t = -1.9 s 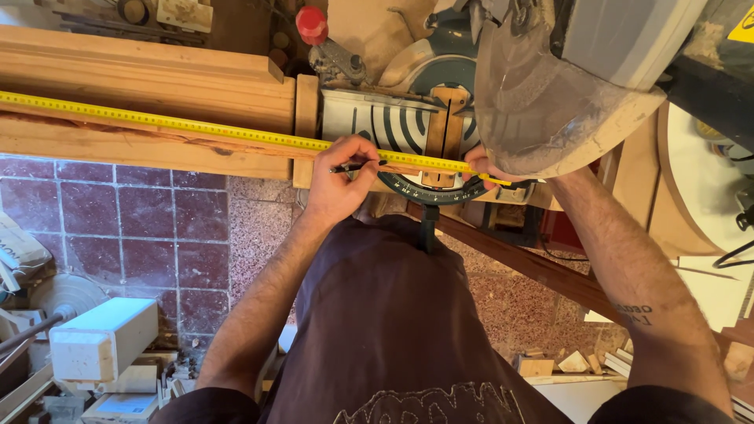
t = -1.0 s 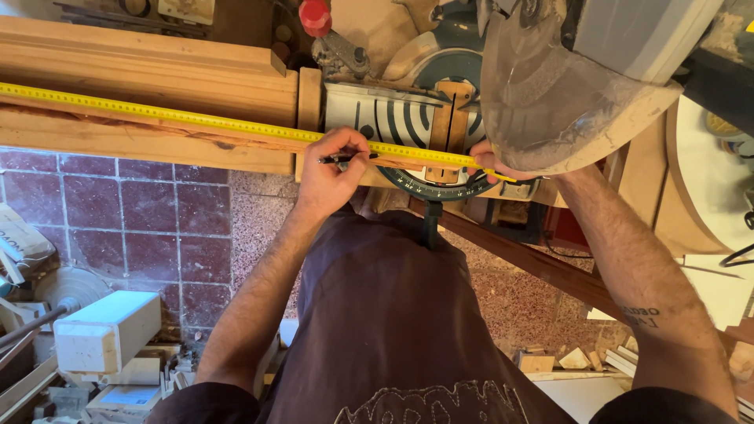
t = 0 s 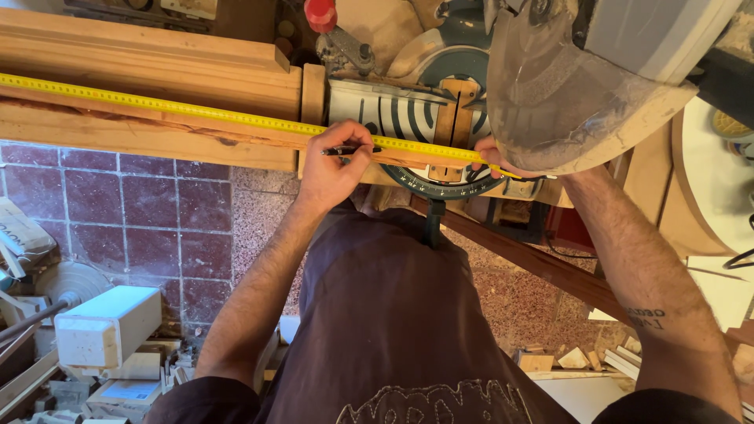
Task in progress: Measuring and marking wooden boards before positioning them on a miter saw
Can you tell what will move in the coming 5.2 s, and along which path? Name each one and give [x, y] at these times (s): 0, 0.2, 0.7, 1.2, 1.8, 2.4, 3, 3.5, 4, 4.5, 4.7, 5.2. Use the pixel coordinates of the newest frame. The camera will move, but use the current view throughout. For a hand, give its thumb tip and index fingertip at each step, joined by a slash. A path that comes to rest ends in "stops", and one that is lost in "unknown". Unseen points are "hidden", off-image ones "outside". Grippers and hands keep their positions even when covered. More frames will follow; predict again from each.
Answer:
right hand: [487, 157]/[496, 171] [488, 155]/[495, 171] [488, 157]/[489, 172] [479, 152]/[486, 175] [488, 153]/[486, 171] [486, 153]/[483, 169] [487, 153]/[475, 160] [487, 155]/[472, 156] [488, 156]/[474, 161] [490, 153]/[470, 149] stops

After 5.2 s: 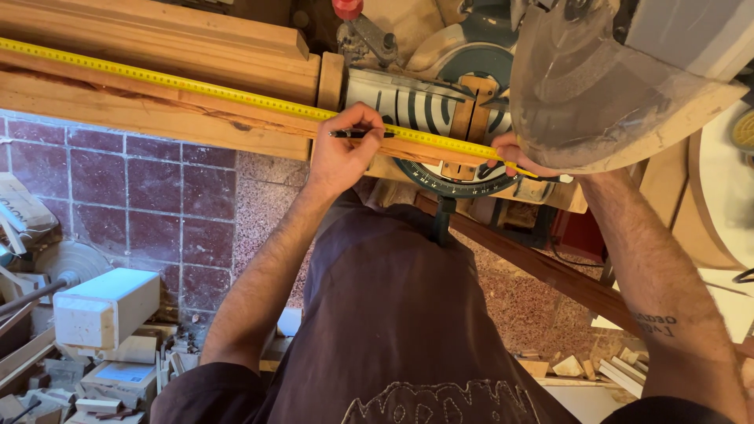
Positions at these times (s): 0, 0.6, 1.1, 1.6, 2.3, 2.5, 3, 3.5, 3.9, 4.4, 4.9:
yellow tape measure: [292, 108] [281, 108] [202, 156] outside [209, 298] [202, 393] outside outside hidden hidden hidden
black mechanical pencil: [360, 133] [317, 150] [188, 199] [83, 266] [133, 422] outside outside outside outside outside outside
left hand: [379, 129]/[384, 131] [335, 136]/[342, 135] [207, 201]/[220, 165] [107, 270]/[109, 247] [131, 417]/[129, 412] outside outside outside outside outside outside
right hand: [501, 153]/[486, 143] [495, 156]/[513, 178] [392, 220]/[393, 221] [236, 261]/[245, 265] [166, 316]/[186, 320] outside/[185, 421] outside outside outside outside outside

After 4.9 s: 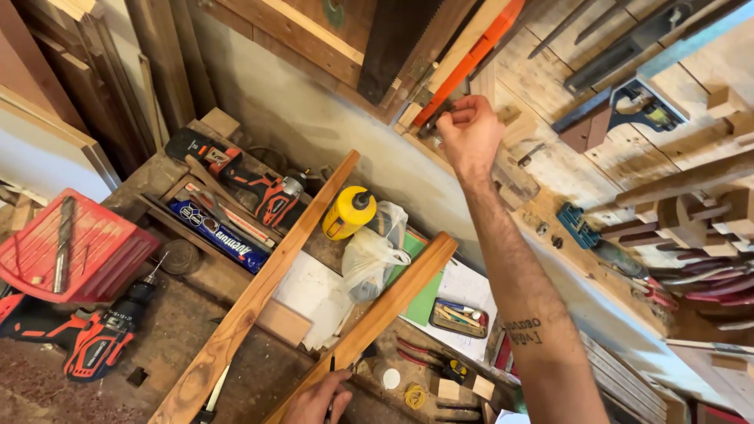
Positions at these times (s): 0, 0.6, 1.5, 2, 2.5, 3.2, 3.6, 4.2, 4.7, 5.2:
black mechanical pencil: [331, 386] [421, 390] outside hidden hidden hidden hidden hidden hidden hidden
small metal try square: [442, 115] [516, 422] outside hidden hidden hidden hidden hidden hidden hidden
left hand: [346, 390]/[350, 371] [439, 405]/[448, 381] outside unknown
right hand: [449, 116]/[454, 108] [538, 415]/outside outside unknown

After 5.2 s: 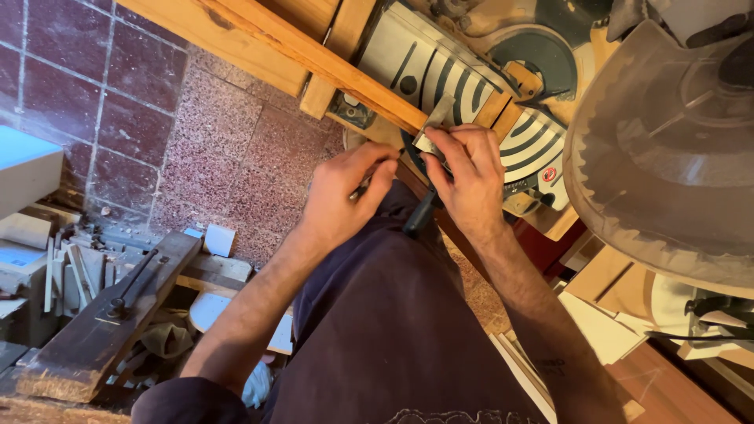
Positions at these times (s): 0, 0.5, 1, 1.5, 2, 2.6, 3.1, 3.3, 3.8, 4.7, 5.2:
black mechanical pencil: [364, 184] [389, 162] [347, 206] [343, 251] [317, 283] [153, 154] [210, 184] [207, 193] [202, 186] [170, 155] [171, 158]
small metal try square: [432, 128] [433, 130] [435, 132] [380, 233] [352, 266] [216, 150] [266, 181] [268, 187] [262, 179] [236, 149] [235, 155]
miter saw turntable with handle: [491, 120] [491, 120] [491, 120] [491, 120] [486, 126] [483, 129] [486, 126] [484, 124] [484, 126] [471, 121] [469, 117]
left hand: [397, 166]/[400, 153] [412, 152]/[416, 130] [380, 179]/[389, 162] [365, 227]/[379, 224] [341, 259]/[353, 265] [197, 132]/[219, 151] [249, 169]/[268, 185] [250, 173]/[271, 192] [246, 165]/[265, 184] [218, 134]/[239, 154] [218, 139]/[237, 151]
right hand: [426, 147]/[429, 131] [426, 148]/[432, 132] [424, 150]/[430, 135] [397, 256]/[403, 240] [419, 218]/[424, 210] [422, 193]/[428, 203] [426, 205]/[428, 205] [417, 204]/[435, 213] [441, 197]/[418, 199] [392, 143]/[371, 144] [388, 132]/[368, 134]

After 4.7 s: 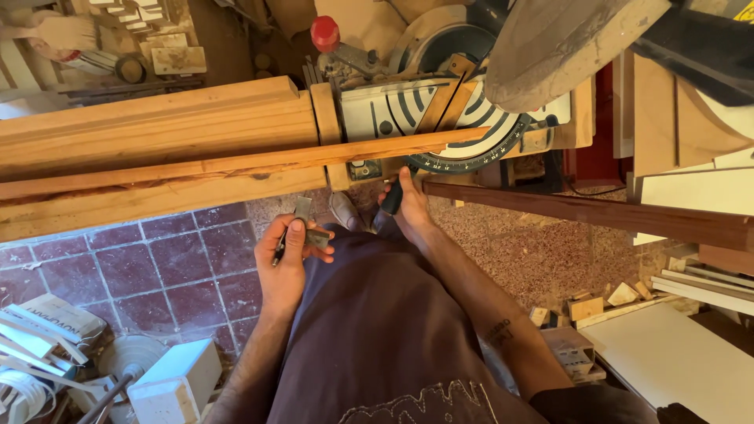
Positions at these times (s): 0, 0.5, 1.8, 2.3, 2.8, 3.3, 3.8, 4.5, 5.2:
black mechanical pencil: [280, 249] [282, 254] [281, 247] [272, 253] [301, 256] [256, 236] [203, 226] [296, 254] [371, 281]
small metal try square: [309, 225] [316, 229] [317, 221] [306, 229] [327, 235] [291, 226] [249, 224] [299, 257] [358, 264]
miter saw turntable with handle: [448, 115] [443, 115] [436, 114] [434, 114] [435, 118] [436, 122] [433, 122] [438, 124] [436, 158]
left hand: [296, 222]/[312, 227] [298, 228]/[311, 229] [293, 221]/[310, 224] [284, 229]/[302, 231] [315, 231]/[329, 236] [271, 225]/[284, 233] [218, 220]/[235, 232] [315, 254]/[320, 264] [384, 286]/[382, 286]
right hand: [403, 169]/[391, 180] [396, 164]/[385, 176] [375, 181]/[376, 182] [364, 177]/[378, 180] [377, 183]/[385, 185] [370, 170]/[370, 183] [370, 177]/[371, 187] [375, 178]/[378, 189] [403, 238]/[394, 238]

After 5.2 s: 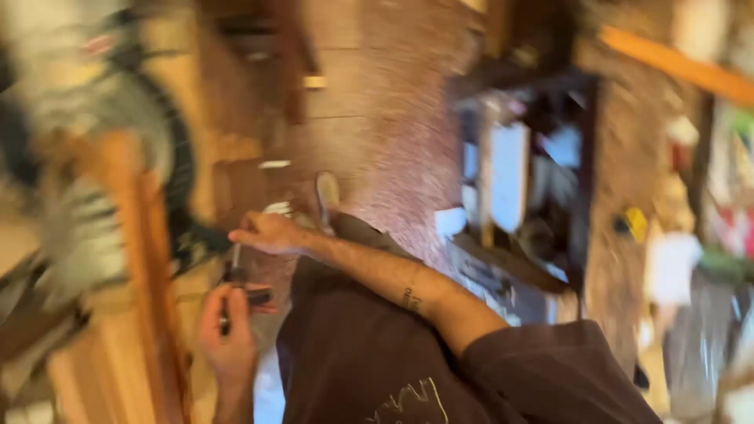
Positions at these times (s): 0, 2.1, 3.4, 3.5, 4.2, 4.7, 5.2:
black mechanical pencil: [225, 309] hidden [628, 138] [554, 205] [327, 328] [231, 302] [166, 278]
small metal try square: [250, 289] outside hidden hidden hidden hidden hidden
combination square: hidden outside [726, 2] [650, 85] [308, 300] [198, 273] [145, 241]
right hand: [229, 235]/[245, 233] outside outside/[728, 21] [686, 102]/[667, 109] [327, 301]/[334, 295] [219, 280]/[169, 275] [165, 242]/[107, 238]

